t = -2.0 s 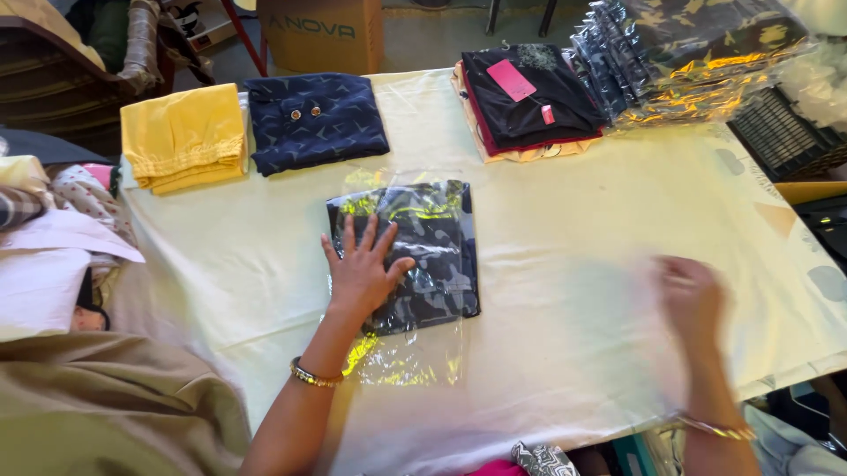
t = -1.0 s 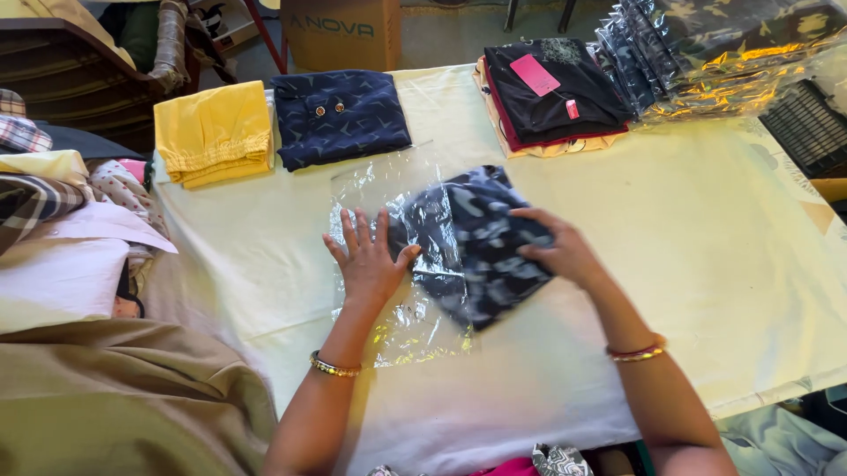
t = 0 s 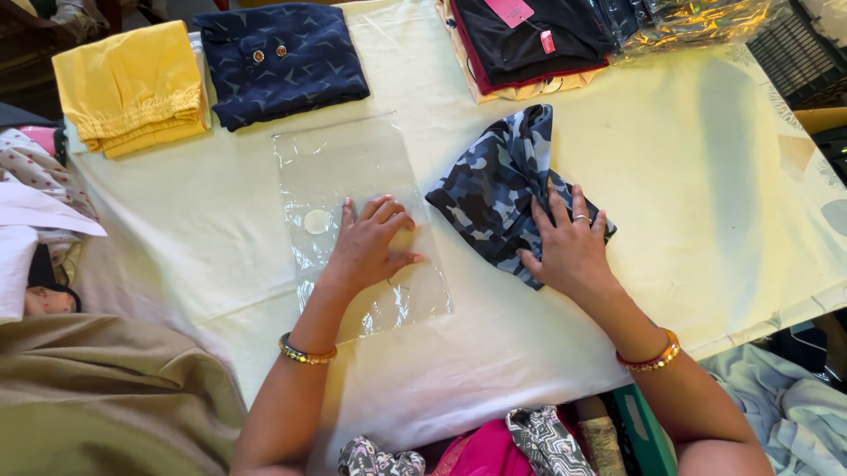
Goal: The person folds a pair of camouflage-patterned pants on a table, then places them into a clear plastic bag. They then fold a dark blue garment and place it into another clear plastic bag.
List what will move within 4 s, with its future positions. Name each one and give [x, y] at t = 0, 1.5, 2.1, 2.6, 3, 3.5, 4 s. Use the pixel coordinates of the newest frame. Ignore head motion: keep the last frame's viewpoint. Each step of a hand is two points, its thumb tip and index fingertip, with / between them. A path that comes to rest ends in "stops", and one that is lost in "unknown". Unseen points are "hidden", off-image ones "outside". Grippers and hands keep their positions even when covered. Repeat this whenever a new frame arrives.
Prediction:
blue-grey camouflage pants: [513, 196] [611, 181] [630, 188] stops
clear plastic bag: [361, 225] [348, 231] [370, 212] [402, 195] [402, 196] [419, 220] [419, 220]
dark blue buttoned garment: [282, 63] [282, 63] [282, 63] [285, 55] [313, 67] [392, 166] [398, 173]
left hand: [419, 262]/[410, 229] [412, 263]/[402, 209] [300, 149]/[301, 114] [269, 109]/[278, 97] [325, 92]/[320, 76] [330, 174]/[306, 155] [371, 174]/[357, 161]
right hand: [519, 255]/[536, 200] [636, 223]/[659, 155] [417, 238]/[402, 194] [442, 235]/[437, 190] [440, 221]/[431, 185] [458, 155]/[444, 161] [430, 166]/[425, 146]

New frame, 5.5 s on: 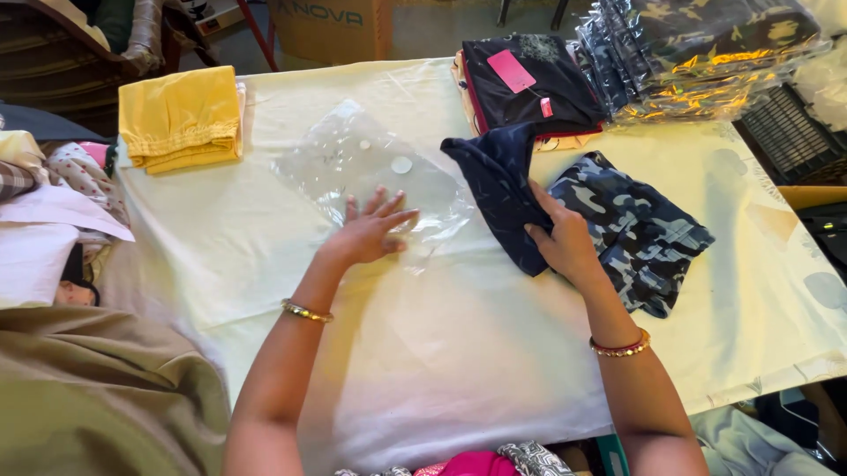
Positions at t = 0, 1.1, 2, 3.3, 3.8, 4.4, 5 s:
clear plastic bag: [375, 182] [345, 174] [334, 111] [458, 94] [406, 136] [392, 170] [403, 184]
dark blue buttoned garment: [506, 192] [446, 235] [452, 223] [463, 214] [461, 216] [443, 230] [440, 240]
left hand: [410, 244]/[415, 206] [390, 214]/[399, 199] [389, 221]/[426, 179] [402, 195]/[391, 172] [453, 236]/[427, 194] [437, 269]/[429, 251] [415, 268]/[374, 221]
right hand: [528, 231]/[531, 179] [501, 269]/[461, 233] [499, 251]/[472, 230] [512, 252]/[502, 200] [512, 248]/[501, 214] [480, 259]/[474, 225] [460, 285]/[467, 249]

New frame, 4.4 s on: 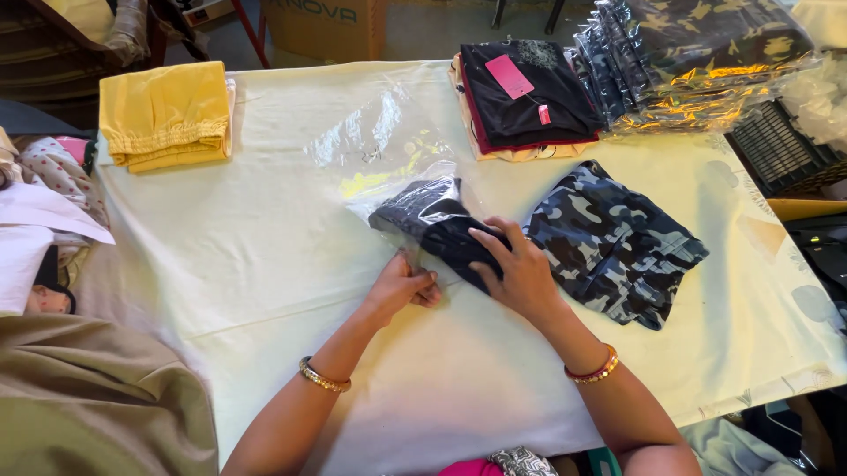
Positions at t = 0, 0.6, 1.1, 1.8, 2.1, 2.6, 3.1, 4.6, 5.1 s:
clear plastic bag: [392, 172] [404, 187] [404, 178] [405, 183] [407, 186] [406, 190] [429, 189] [433, 180] [432, 177]
dark blue buttoned garment: [443, 235] [440, 246] [443, 249] [444, 251] [446, 255] stops
left hand: [434, 273]/[426, 254] [413, 272]/[372, 224] [435, 298]/[453, 286] [446, 300]/[470, 274] [436, 295]/[438, 291] [454, 267]/[457, 248] [469, 263]/[472, 216] [480, 258]/[475, 213] [484, 238]/[487, 199]
right hand: [479, 264]/[474, 230] [459, 290]/[467, 254] [484, 260]/[481, 231] [506, 245]/[501, 231] [510, 243]/[506, 242] [504, 253]/[515, 237] [504, 254]/[507, 235] [483, 226]/[471, 217] [471, 229]/[465, 220]

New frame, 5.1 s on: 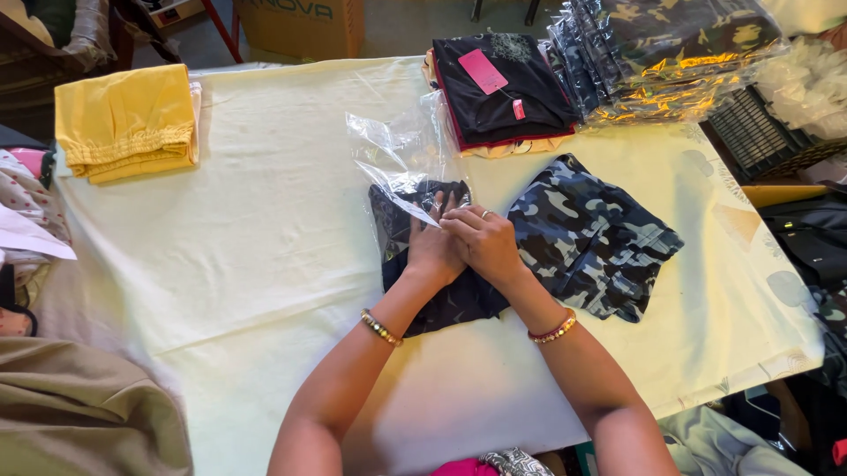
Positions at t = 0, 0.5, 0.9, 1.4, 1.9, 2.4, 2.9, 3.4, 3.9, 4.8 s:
clear plastic bag: [410, 178] [412, 184] [412, 184] [412, 184] [402, 194] [392, 188] [381, 186] [391, 185] [395, 194] [396, 191]
dark blue buttoned garment: [434, 257] [437, 255] [433, 255] [428, 248] [429, 248] [403, 203] [390, 193] [395, 193] [406, 201] [408, 196]
left hand: [466, 239]/[468, 199] [453, 320]/[461, 276] [395, 322]/[429, 294] [442, 297]/[451, 277] [425, 256]/[445, 222] [420, 251]/[449, 219] [403, 258]/[424, 206] [427, 247]/[434, 212] [424, 270]/[449, 237] [465, 273]/[462, 268]
right hand: [451, 231]/[444, 222] [482, 271]/[486, 221] [468, 320]/[478, 260] [452, 320]/[464, 275] [480, 314]/[466, 278] [454, 257]/[444, 229] [418, 257]/[428, 207] [463, 245]/[449, 216] [437, 239]/[428, 205] [420, 217]/[429, 195]

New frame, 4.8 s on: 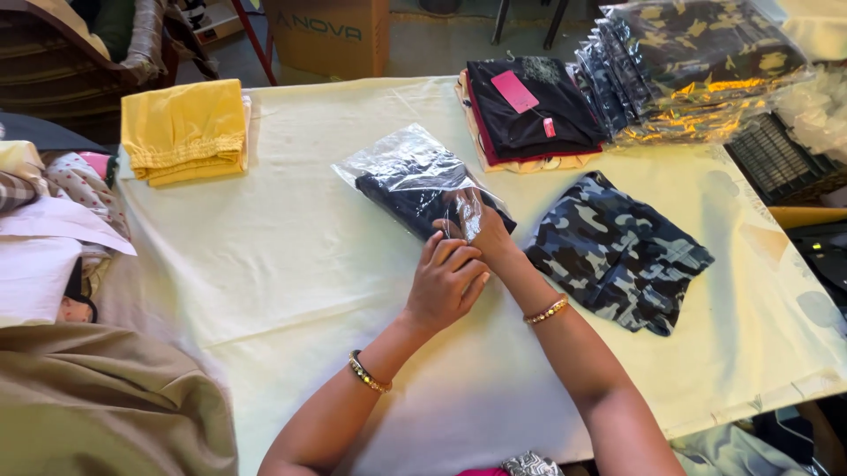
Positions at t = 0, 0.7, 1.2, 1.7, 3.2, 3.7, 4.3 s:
dark blue buttoned garment: [430, 202] [433, 208] [425, 205] [428, 215] [398, 188] [399, 191] [408, 191]
left hand: [487, 276]/[484, 271] [481, 280]/[484, 268] [466, 285]/[485, 259] [465, 304]/[482, 268] [421, 162]/[422, 152] [448, 201]/[433, 163] [351, 255]/[386, 239]
right hand: [441, 222]/[450, 202] [416, 216]/[437, 177] [409, 215]/[403, 173] [450, 276]/[430, 240] [471, 206]/[460, 183] [447, 223]/[445, 187] [479, 248]/[459, 241]

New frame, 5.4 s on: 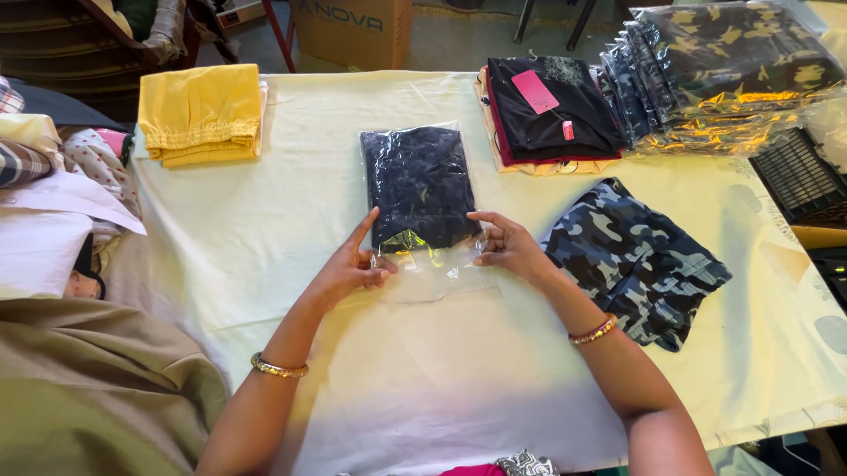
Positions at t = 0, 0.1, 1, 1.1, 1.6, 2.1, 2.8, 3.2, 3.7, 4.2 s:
dark blue buttoned garment: [420, 189] [421, 186] [430, 191] [429, 187] [425, 192] [428, 202] [434, 206] [435, 208] [432, 210] [434, 202]
left hand: [385, 269]/[374, 212] [384, 270]/[382, 218] [400, 261]/[376, 211] [394, 252]/[371, 200] [374, 238]/[388, 225] [356, 264]/[362, 263] [435, 230]/[433, 196] [436, 234]/[433, 198] [373, 243]/[353, 233] [396, 238]/[382, 218]
right hand: [476, 260]/[468, 221] [480, 253]/[471, 225] [490, 240]/[483, 227] [494, 239]/[490, 220] [482, 240]/[485, 231] [460, 279]/[463, 278] [436, 291]/[433, 236] [456, 288]/[434, 238] [476, 261]/[494, 218] [482, 240]/[491, 219]

